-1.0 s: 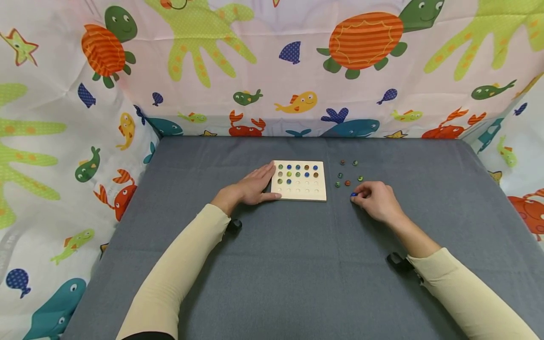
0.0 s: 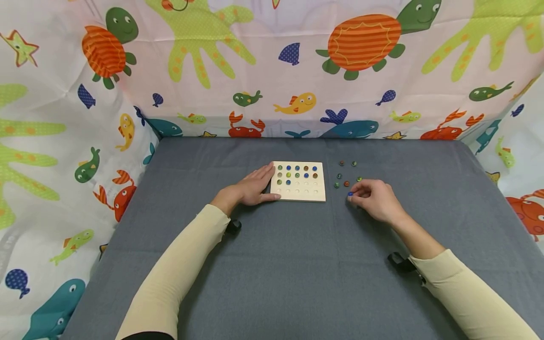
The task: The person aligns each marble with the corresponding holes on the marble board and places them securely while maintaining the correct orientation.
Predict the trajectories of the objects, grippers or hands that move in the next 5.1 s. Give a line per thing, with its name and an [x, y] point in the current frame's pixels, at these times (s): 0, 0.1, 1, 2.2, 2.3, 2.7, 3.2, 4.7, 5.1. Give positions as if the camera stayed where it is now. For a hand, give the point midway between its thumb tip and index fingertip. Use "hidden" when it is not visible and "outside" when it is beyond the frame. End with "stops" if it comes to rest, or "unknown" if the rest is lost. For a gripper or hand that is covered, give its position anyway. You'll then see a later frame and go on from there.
blue glass marble: [350, 194] [349, 194] [338, 189] [327, 184] [326, 184] [321, 183] [315, 181] [299, 178] [297, 179]
right hand: [350, 195] [349, 195] [338, 190] [326, 185] [326, 185] [321, 184] [316, 182] [299, 179] [299, 180]

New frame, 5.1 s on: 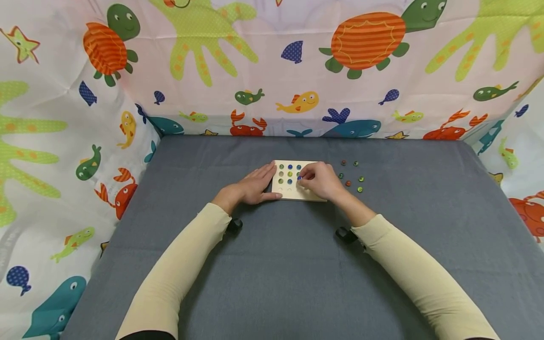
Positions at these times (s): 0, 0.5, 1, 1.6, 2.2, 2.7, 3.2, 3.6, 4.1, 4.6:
right hand: [300, 179] [300, 180] [300, 180] [299, 181] [299, 182] [300, 184] [304, 187] [309, 189] [314, 191] [320, 194]

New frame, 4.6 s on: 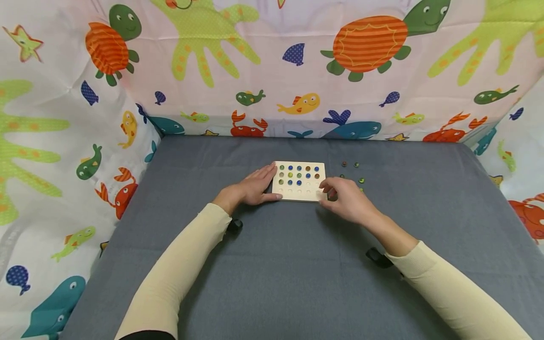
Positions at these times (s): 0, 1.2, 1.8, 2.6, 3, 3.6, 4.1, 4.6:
right hand: [321, 195] [349, 197] [359, 193] [360, 191] stops

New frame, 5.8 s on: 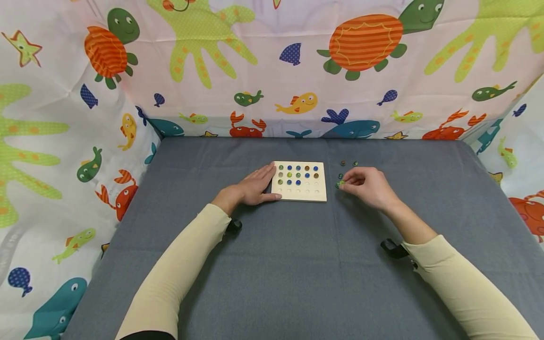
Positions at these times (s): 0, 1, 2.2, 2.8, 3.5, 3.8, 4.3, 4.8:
yellow-green glass marble: [342, 183] [332, 182] [319, 180] [316, 179] [311, 180] [310, 180] stops
right hand: [342, 184] [332, 183] [320, 180] [316, 180] [313, 181] [312, 182] stops

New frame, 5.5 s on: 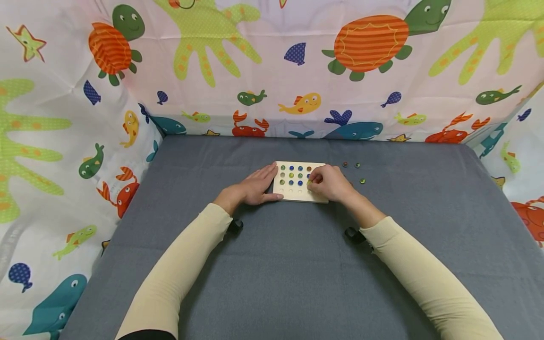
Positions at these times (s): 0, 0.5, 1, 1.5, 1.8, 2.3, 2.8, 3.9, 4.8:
right hand: [310, 184] [311, 185] [313, 188] [323, 191] [327, 192] [336, 193] [343, 192] [350, 188] [348, 186]

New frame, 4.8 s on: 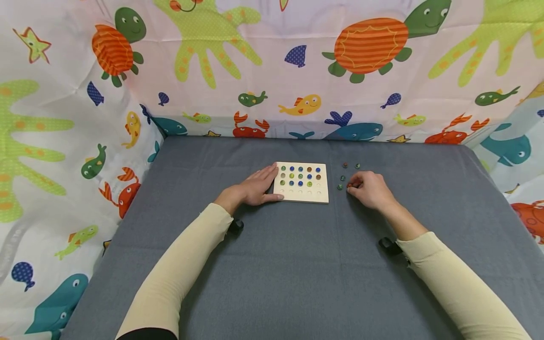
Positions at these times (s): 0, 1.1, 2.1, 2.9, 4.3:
red-orange glass marble: [349, 186] [348, 186] [342, 184] [332, 184] [319, 183]
right hand: [348, 186] [347, 188] [342, 187] [333, 185] [320, 185]

